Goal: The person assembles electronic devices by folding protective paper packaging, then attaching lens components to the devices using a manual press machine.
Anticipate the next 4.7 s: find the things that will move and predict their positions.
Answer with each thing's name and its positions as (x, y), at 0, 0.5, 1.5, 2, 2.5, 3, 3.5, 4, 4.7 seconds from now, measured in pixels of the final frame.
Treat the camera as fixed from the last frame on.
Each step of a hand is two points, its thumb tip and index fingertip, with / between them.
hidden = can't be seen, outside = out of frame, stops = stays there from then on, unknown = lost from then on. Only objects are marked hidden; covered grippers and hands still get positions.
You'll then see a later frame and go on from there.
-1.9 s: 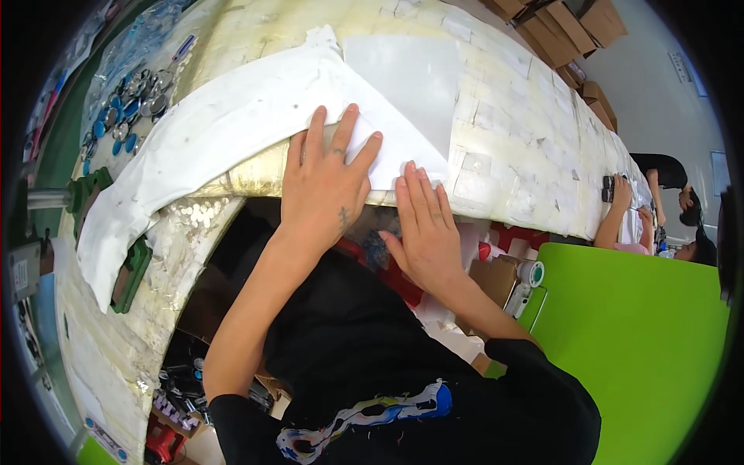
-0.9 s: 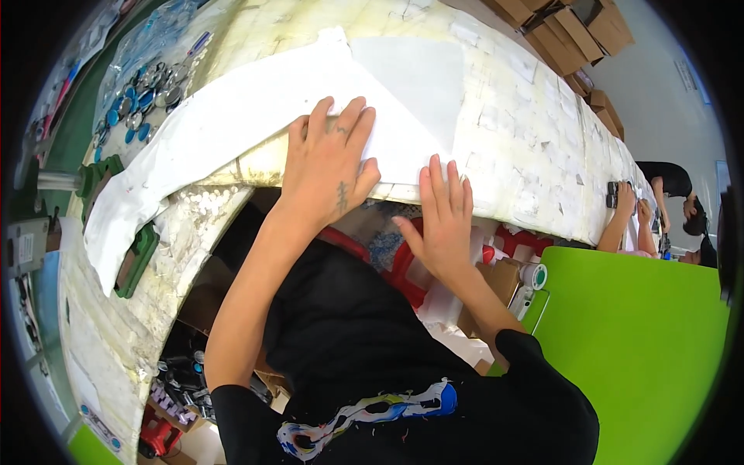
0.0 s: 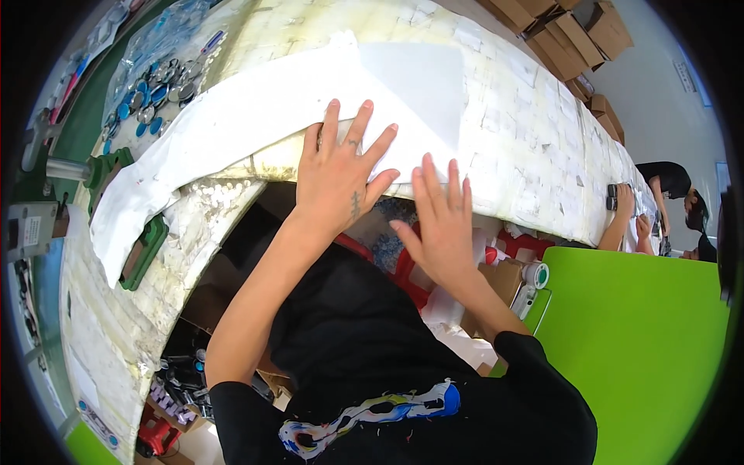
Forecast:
left hand: (389, 169)/(392, 127) (380, 180)/(384, 126) (380, 208)/(395, 157) (374, 197)/(391, 147) (383, 158)/(394, 141) (397, 128)/(399, 115) (396, 128)/(403, 109) (428, 189)/(435, 146) (418, 185)/(429, 144)
right hand: (400, 224)/(418, 173) (395, 229)/(398, 180) (409, 211)/(417, 184) (414, 205)/(422, 182) (430, 185)/(436, 171) (437, 171)/(449, 153) (439, 170)/(450, 156) (440, 172)/(452, 153) (416, 209)/(440, 160)

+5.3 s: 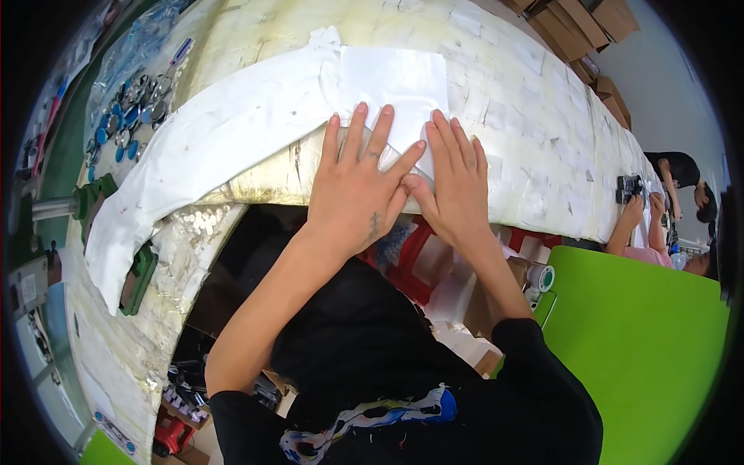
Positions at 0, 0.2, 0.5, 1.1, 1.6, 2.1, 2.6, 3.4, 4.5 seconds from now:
white paper sheet: (398, 102) (395, 101) (394, 100) (398, 104) (389, 104) (392, 128) (406, 153) (399, 132) (430, 166)
left hand: (405, 186)/(422, 146) (403, 186)/(410, 136) (404, 182)/(403, 128) (397, 188)/(421, 155) (397, 186)/(398, 138) (396, 214)/(402, 159) (383, 215)/(395, 178) (360, 165)/(373, 151) (349, 190)/(369, 172)
right hand: (403, 180)/(430, 128) (404, 181)/(432, 130) (408, 188)/(433, 133) (409, 226)/(423, 170) (416, 209)/(435, 171) (422, 230)/(431, 198) (449, 209)/(426, 186) (440, 176)/(442, 158) (466, 198)/(468, 194)

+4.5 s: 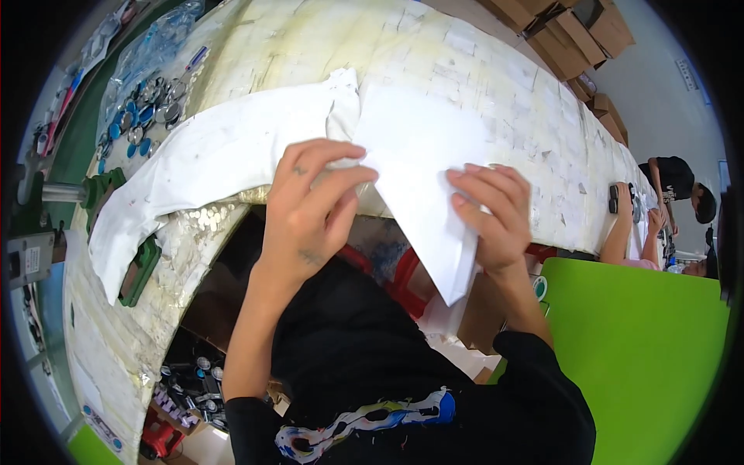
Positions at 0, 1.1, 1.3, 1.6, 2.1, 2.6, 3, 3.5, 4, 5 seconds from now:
white paper sheet: (421, 174) (325, 219) (294, 211) (250, 278) (233, 305) (247, 354) (249, 358) (265, 342) (285, 428) (256, 277)
left hand: (346, 195)/(365, 177) (313, 273)/(305, 239) (315, 287)/(274, 240) (298, 300)/(218, 274) (278, 320)/(221, 319) (274, 342)/(240, 325) (261, 347)/(240, 317) (289, 347)/(261, 319) (313, 370)/(272, 362) (301, 319)/(264, 304)
right hand: (456, 205)/(457, 200) (370, 283)/(371, 222) (328, 272)/(324, 254) (275, 318)/(269, 299) (244, 349)/(235, 330) (244, 364)/(227, 348) (246, 362)/(215, 347) (262, 356)/(224, 315) (280, 422)/(234, 371) (275, 340)/(257, 307)

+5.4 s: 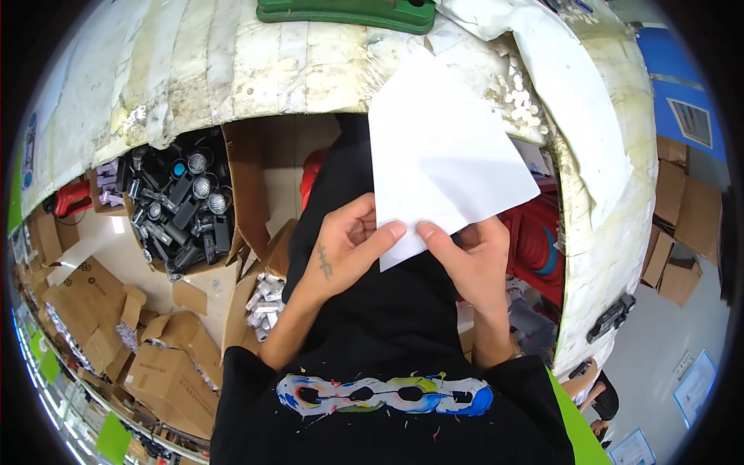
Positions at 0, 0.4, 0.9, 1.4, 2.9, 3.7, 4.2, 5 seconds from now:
white paper sheet: (439, 163) (434, 168) (442, 176) (441, 192) (415, 247) (405, 256) (405, 258) (407, 268)
left hand: (398, 226)/(404, 203) (401, 217)/(412, 199) (401, 212)/(420, 210) (390, 203)/(398, 208) (370, 195)/(394, 182) (389, 211)/(399, 192) (390, 213)/(390, 188) (375, 209)/(388, 187)
right hand: (424, 225)/(431, 193) (435, 217)/(437, 190) (445, 211)/(449, 190) (444, 221)/(449, 193) (444, 248)/(435, 233) (426, 226)/(424, 227) (423, 229)/(418, 227) (416, 241)/(412, 241)

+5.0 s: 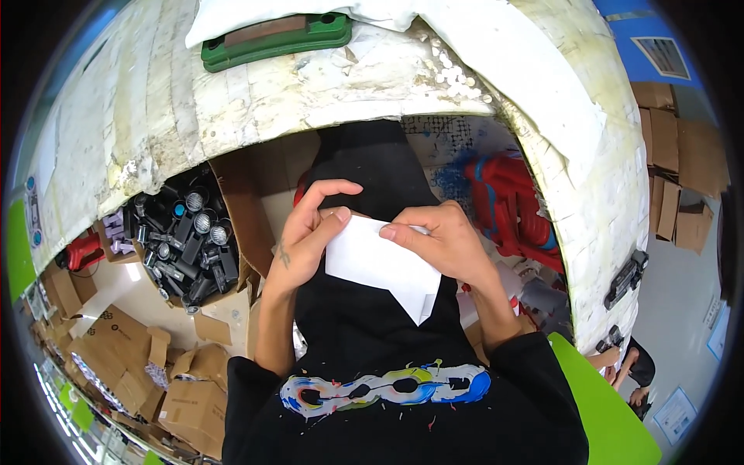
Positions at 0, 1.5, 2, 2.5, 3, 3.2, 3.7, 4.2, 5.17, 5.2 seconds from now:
white paper sheet: (386, 260) (381, 238) (374, 243) (373, 236) (383, 212) (387, 192) (365, 201) (373, 194) (385, 235) (385, 236)
left hand: (345, 212)/(354, 190) (353, 210)/(353, 192) (336, 205)/(351, 201) (363, 215)/(364, 186) (345, 208)/(352, 190) (314, 197)/(364, 207) (357, 207)/(367, 186) (353, 221)/(375, 191) (363, 228)/(374, 205) (362, 228)/(374, 204)

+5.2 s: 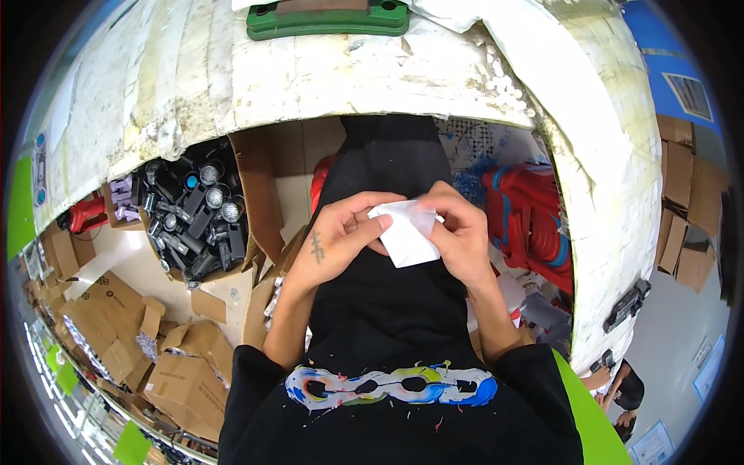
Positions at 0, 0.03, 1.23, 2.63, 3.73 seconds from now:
white paper sheet: (407, 232) (407, 234) (502, 259) hidden hidden
left hand: (386, 222)/(398, 200) (385, 222)/(399, 199) (427, 312)/(436, 294) (454, 297)/(448, 288) (436, 295)/(446, 281)
right hand: (418, 225)/(410, 211) (419, 226)/(409, 215) (496, 258)/(492, 256) (444, 305)/(449, 294) (439, 297)/(446, 275)

